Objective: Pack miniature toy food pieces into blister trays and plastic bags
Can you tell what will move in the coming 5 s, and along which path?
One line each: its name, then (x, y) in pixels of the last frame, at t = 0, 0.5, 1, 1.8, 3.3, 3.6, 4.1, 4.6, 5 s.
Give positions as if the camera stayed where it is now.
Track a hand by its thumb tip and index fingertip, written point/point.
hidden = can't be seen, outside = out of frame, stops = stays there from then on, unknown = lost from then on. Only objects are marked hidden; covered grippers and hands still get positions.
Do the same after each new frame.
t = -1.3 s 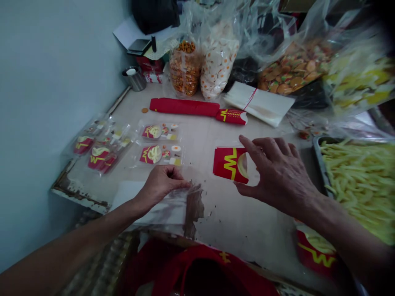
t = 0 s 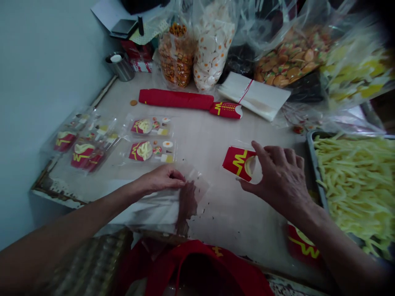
blister tray with toy fries and mini foods: (254, 167) (257, 171) (234, 172) (214, 193) (199, 200) (182, 210) (174, 199) (178, 195) (178, 203)
clear plastic bag: (164, 199) (156, 206) (154, 200) (144, 209) (143, 217) (139, 216) (154, 204) (163, 200) (166, 205)
left hand: (187, 185)/(187, 187) (194, 190)/(186, 182) (193, 176)/(193, 169) (176, 178)/(172, 180) (171, 194)/(173, 189) (166, 194)/(176, 175) (151, 201)/(155, 188) (153, 189)/(156, 187) (152, 185)/(150, 177)
right hand: (244, 175)/(252, 142) (248, 177)/(256, 138) (229, 183)/(229, 150) (213, 204)/(204, 172) (203, 213)/(184, 184) (176, 227)/(169, 190) (191, 219)/(194, 191) (188, 218)/(195, 192) (187, 225)/(193, 197)

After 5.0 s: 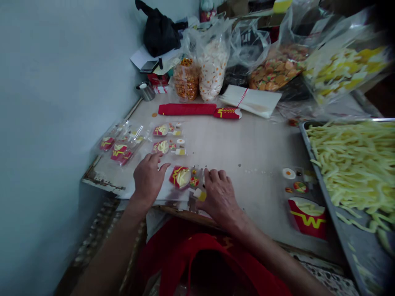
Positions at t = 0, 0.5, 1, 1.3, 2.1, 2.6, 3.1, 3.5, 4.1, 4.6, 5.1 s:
blister tray with toy fries and mini foods: (190, 182) (192, 181) (190, 178) (182, 173) (161, 137) (164, 131) stops
blister tray with toy fries and mini foods: (304, 201) (304, 201) (304, 201) (304, 201) (304, 201) (304, 201) (284, 185) (262, 185) (238, 154) (225, 163) (212, 178)
clear plastic bag: (181, 183) (184, 183) (184, 180) (180, 173) (160, 137) (163, 131) stops
left hand: (171, 165)/(170, 161) (172, 177)/(174, 170) (183, 173)/(185, 175) (188, 173)/(190, 173) (168, 169)/(167, 164) (175, 167)/(174, 171) (186, 166)/(179, 162) (186, 177)/(188, 182) (192, 165)/(183, 166) (194, 166)/(192, 160) (187, 168)/(186, 165)
right hand: (198, 199)/(202, 175) (201, 197)/(204, 174) (199, 196)/(203, 169) (194, 189)/(201, 163) (174, 132)/(181, 139) (212, 160)/(215, 162) (268, 208)/(266, 212) (266, 189)/(239, 164) (231, 161)/(232, 126) (218, 170)/(216, 141) (215, 186)/(201, 162)

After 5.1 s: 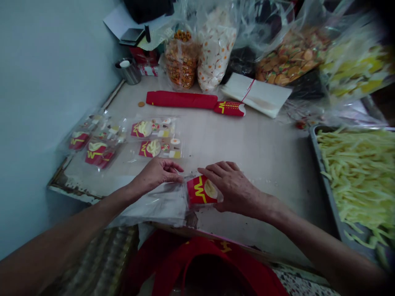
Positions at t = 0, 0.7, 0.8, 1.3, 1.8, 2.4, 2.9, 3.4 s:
blister tray with toy fries and mini foods: (212, 189) (188, 191) (187, 191) (188, 186) (188, 188) (179, 191) (151, 130) (152, 129)
clear plastic bag: (156, 203) (172, 194) (173, 194) (177, 190) (179, 190) (178, 191) (151, 131) (152, 130)
left hand: (184, 180)/(183, 174) (167, 198)/(167, 180) (169, 195)/(169, 180) (171, 186)/(171, 176) (176, 181)/(178, 181) (187, 196)/(190, 195) (124, 140)/(116, 138) (133, 133)/(115, 135)
right hand: (217, 201)/(201, 173) (201, 209)/(204, 179) (200, 209)/(204, 180) (195, 205)/(204, 178) (196, 205)/(203, 180) (199, 194)/(202, 203) (169, 127)/(172, 137) (147, 123)/(151, 104)

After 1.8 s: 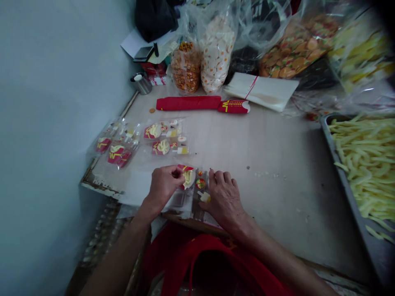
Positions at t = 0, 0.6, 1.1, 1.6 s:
blister tray with toy fries and mini foods: (194, 182) (184, 183) (156, 131) (159, 130)
clear plastic bag: (186, 185) (181, 185) (155, 131) (158, 130)
left hand: (182, 176)/(184, 176) (191, 187)/(194, 186) (137, 140)/(131, 139) (144, 134)/(130, 138)
right hand: (201, 198)/(207, 174) (202, 185)/(206, 195) (173, 126)/(177, 135) (156, 125)/(159, 109)

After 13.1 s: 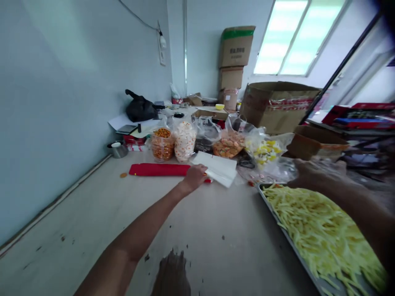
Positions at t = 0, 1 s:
empty clear blister tray: (281, 171) (49, 265)
left hand: (211, 178)/(209, 171) (5, 269)/outside
right hand: (276, 165)/(288, 161) (70, 271)/(100, 233)

